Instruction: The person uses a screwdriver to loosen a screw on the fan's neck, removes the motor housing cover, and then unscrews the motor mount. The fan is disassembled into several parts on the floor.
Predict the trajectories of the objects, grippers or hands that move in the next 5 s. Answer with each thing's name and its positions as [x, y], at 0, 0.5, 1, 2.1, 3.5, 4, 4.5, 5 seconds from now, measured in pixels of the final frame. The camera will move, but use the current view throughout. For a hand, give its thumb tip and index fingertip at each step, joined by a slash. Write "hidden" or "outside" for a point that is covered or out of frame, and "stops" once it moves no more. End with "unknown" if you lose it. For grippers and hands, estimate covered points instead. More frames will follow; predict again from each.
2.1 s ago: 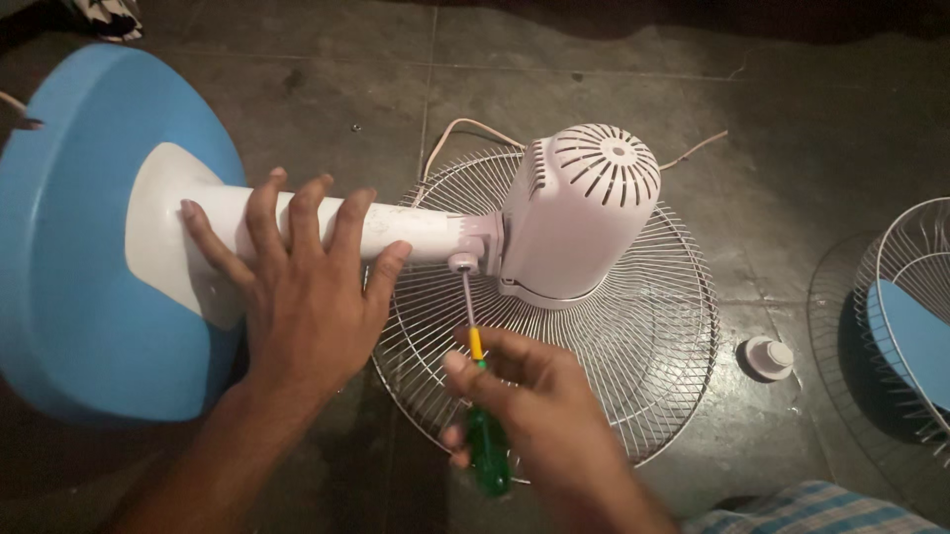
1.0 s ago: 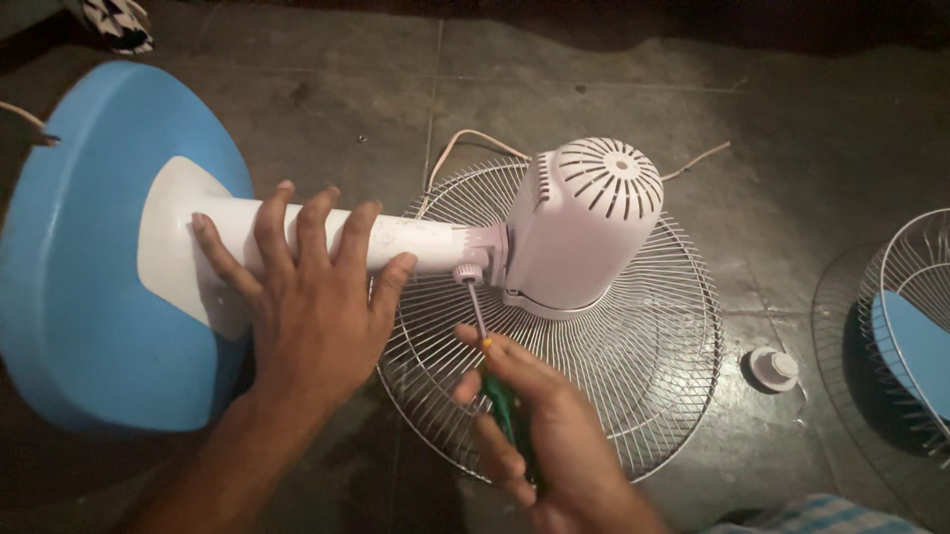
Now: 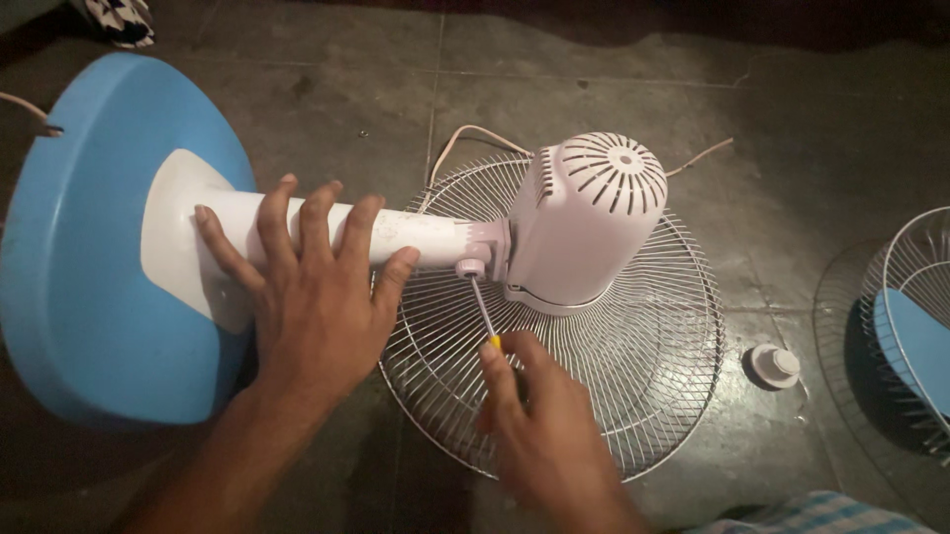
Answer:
green-handled screwdriver: [496, 344] [508, 392] [505, 364] [511, 388] [493, 387] [504, 370] [492, 387] [491, 392]
right hand: [483, 352]/[489, 363] [506, 351]/[474, 379] [473, 354]/[477, 386] [501, 352]/[485, 376] [487, 337]/[466, 340] [481, 364]/[488, 334] [499, 324]/[456, 326] [475, 333]/[456, 331]

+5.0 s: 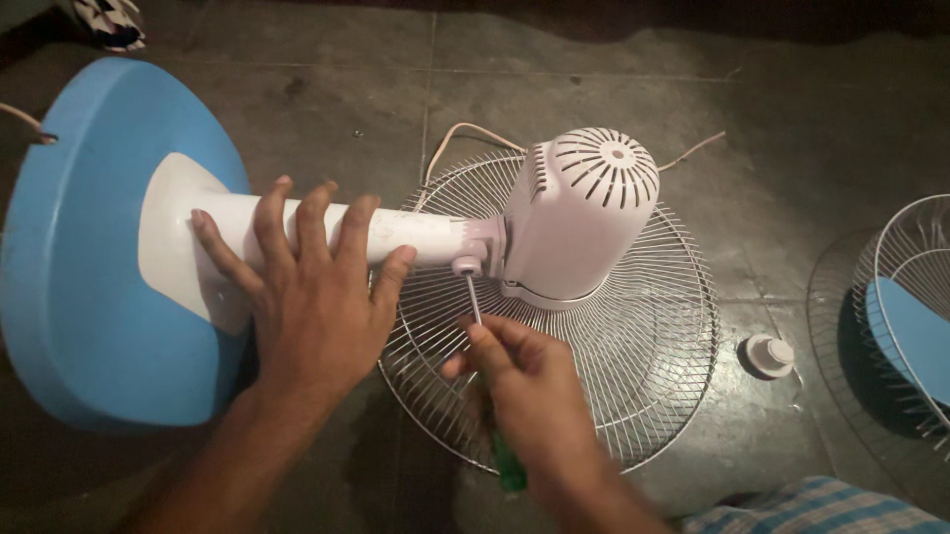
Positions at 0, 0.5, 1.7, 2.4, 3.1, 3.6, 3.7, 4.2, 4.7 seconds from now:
green-handled screwdriver: [488, 389] [485, 333] [489, 391] [503, 382] [501, 387] [497, 385] [490, 388] [487, 382] [466, 314]
blue fan base with white neck: [174, 240] [172, 241] [171, 243] [173, 242] [171, 242] [169, 246] [163, 243] [152, 232] [147, 232]
left hand: [405, 257]/[363, 204] [405, 258]/[361, 206] [405, 261]/[362, 210] [404, 258]/[361, 205] [405, 260]/[360, 208] [453, 278]/[354, 209] [456, 278]/[350, 208] [451, 267]/[346, 206] [440, 258]/[371, 215]
right hand: [471, 331]/[453, 329] [467, 338]/[483, 317] [472, 342]/[465, 336] [490, 310]/[454, 299] [473, 332]/[475, 318] [499, 318]/[471, 320] [490, 338]/[464, 318] [480, 335]/[461, 319] [467, 366]/[476, 321]

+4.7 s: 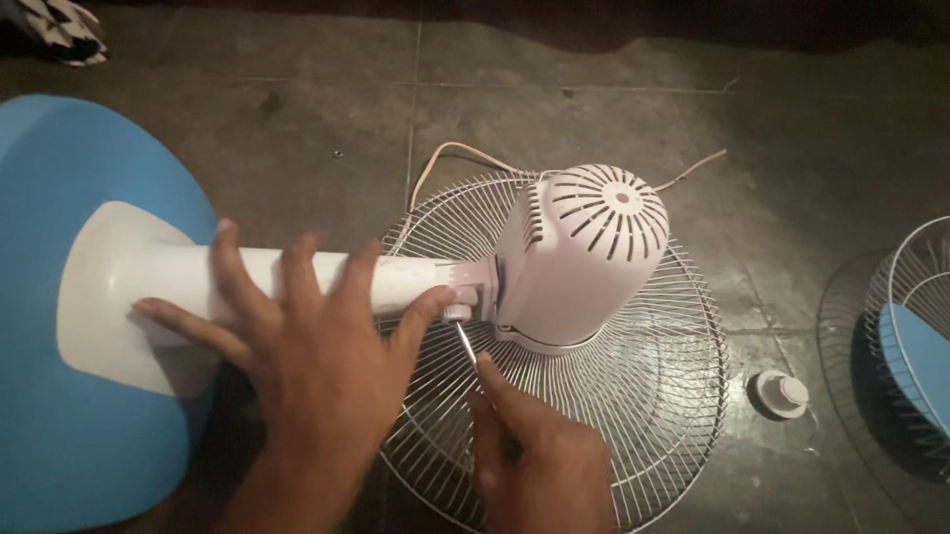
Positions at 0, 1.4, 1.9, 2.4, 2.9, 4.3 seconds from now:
green-handled screwdriver: [472, 356] [487, 396] [480, 418] [480, 435] [510, 476] [811, 440]
blue fan base with white neck: [116, 294] [133, 300] [128, 303] [126, 304] [137, 296] [133, 298]
left hand: [445, 304]/[368, 257] [469, 325]/[417, 265] [466, 325]/[412, 268] [464, 324]/[413, 268] [472, 349]/[416, 257] [467, 323]/[407, 266]
right hand: [474, 413]/[482, 363] [472, 390]/[478, 363] [470, 406]/[467, 407] [455, 422]/[462, 412] [505, 474]/[513, 465] [814, 433]/[825, 441]

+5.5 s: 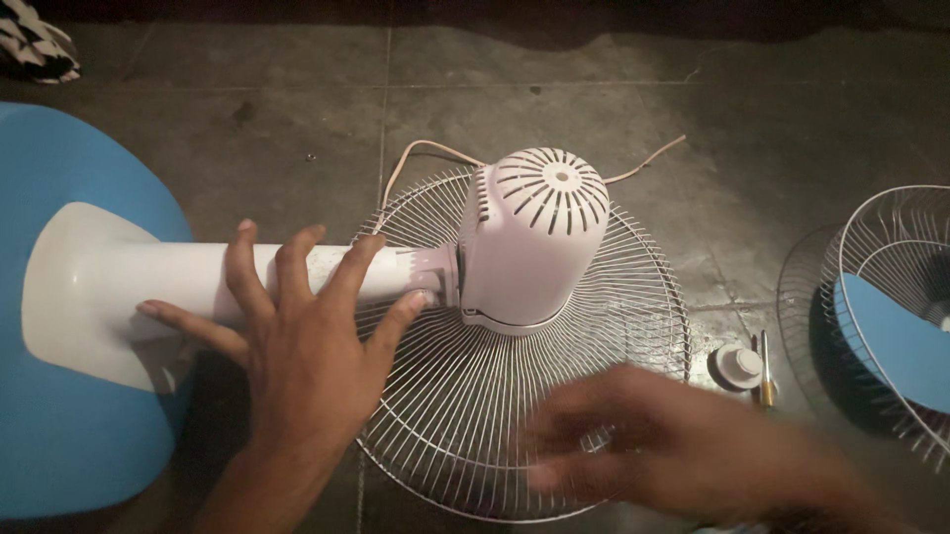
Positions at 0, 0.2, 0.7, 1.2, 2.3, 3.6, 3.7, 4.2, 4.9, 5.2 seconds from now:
pivot bolt with white knob: [423, 298] [429, 297] [426, 297] [433, 297] [436, 309] [502, 321] [531, 320] [618, 372] [749, 352] [802, 344]
blue fan base with white neck: [89, 294] [95, 294] [101, 295] [107, 296] [107, 295] [156, 265] stops
left hand: [420, 307]/[370, 253] [420, 307]/[372, 251] [403, 310]/[381, 255] [370, 324]/[383, 249] [368, 318]/[380, 255] [419, 312]/[397, 286] [474, 334]/[464, 319] [613, 383]/[599, 362] [774, 372]/[750, 333] [823, 383]/[787, 318]
right hand: [544, 464]/[537, 451] [423, 330]/[415, 365] [432, 287]/[413, 319] [422, 290]/[424, 313] [419, 309]/[435, 308] [507, 339]/[490, 367] [533, 352]/[510, 364] [618, 428]/[592, 386] [766, 382]/[744, 360] [822, 369]/[797, 347]

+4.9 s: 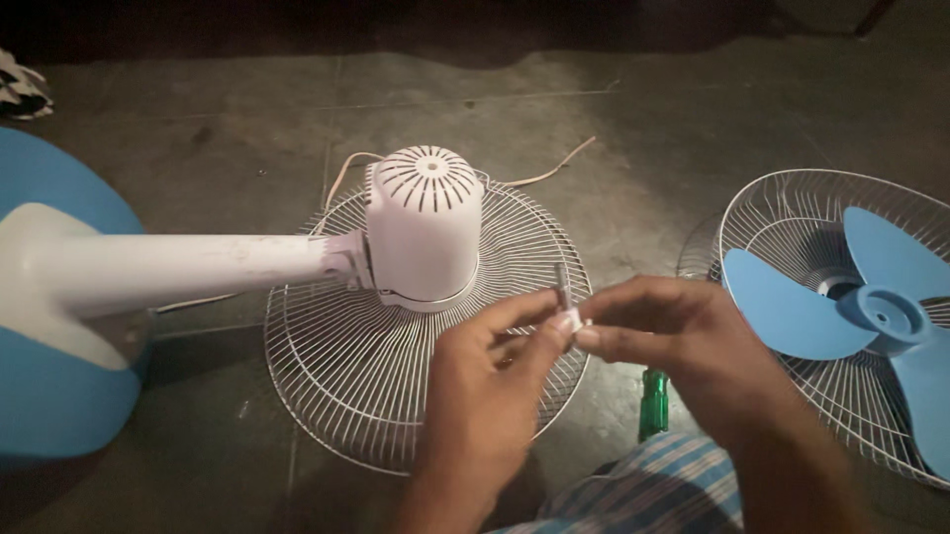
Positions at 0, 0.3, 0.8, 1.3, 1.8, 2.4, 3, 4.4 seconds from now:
pivot bolt with white knob: [570, 311] [633, 302] [667, 303] [682, 330] [676, 331] [669, 332] hidden hidden
left hand: [567, 322]/[566, 295] [622, 332]/[608, 283] [669, 335]/[652, 307] [688, 380]/[673, 342] [703, 383]/[684, 349] [697, 377]/[665, 338] [699, 374]/[658, 329] [287, 327]/[258, 267]
right hand: [584, 336]/[581, 322] [645, 326]/[637, 311] [692, 326]/[679, 319] [679, 351]/[688, 361] [676, 363]/[680, 376] [675, 361]/[677, 361] [668, 353]/[691, 348] [608, 279]/[649, 240]

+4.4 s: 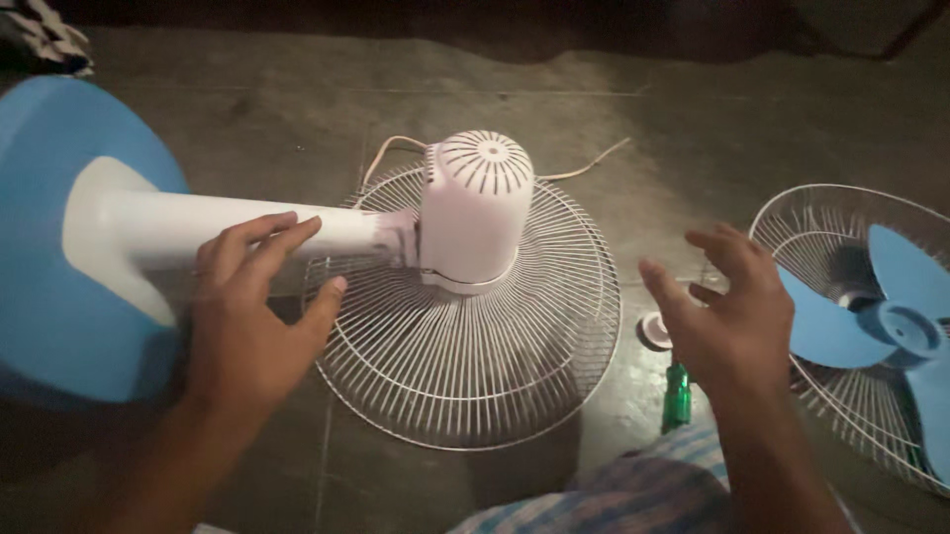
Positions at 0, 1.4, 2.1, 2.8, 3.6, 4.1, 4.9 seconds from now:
blue fan base with white neck: [110, 237] [105, 257] [104, 260] [98, 257] [95, 255] [102, 255] [53, 249]
left hand: [333, 290]/[312, 228] [323, 297]/[324, 208] [309, 272]/[313, 209] [305, 275]/[304, 214] [308, 276]/[300, 211] [309, 279]/[300, 215] [263, 277]/[261, 215]
right hand: [647, 269]/[691, 234] [364, 314]/[344, 212] [389, 292]/[362, 215] [395, 292]/[366, 217] [430, 217]/[515, 103] [433, 224]/[503, 132] [432, 226]/[503, 129]

